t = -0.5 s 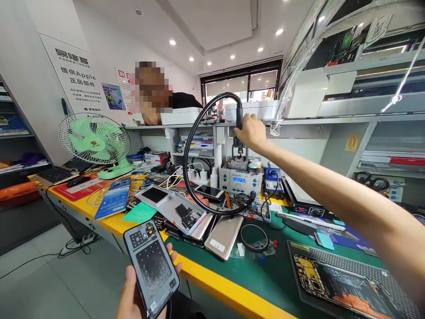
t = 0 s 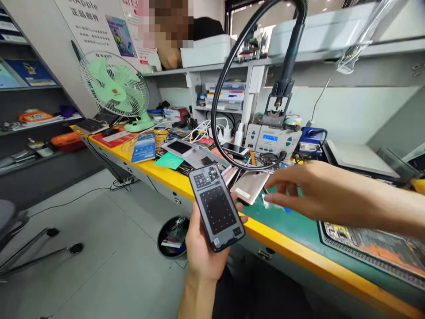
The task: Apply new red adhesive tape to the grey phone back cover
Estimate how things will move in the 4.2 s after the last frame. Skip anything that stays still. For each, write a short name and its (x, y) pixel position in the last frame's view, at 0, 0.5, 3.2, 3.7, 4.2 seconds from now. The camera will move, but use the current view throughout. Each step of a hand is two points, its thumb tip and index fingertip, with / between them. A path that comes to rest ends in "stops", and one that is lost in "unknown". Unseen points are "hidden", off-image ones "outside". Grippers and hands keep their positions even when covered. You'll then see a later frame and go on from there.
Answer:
grey phone back cover: (216, 206) (250, 216) hidden hidden outside
left hand: (198, 199)/(220, 188) (227, 208)/(259, 201) unknown
right hand: (265, 198)/(269, 197) (279, 294)/(268, 283) unknown

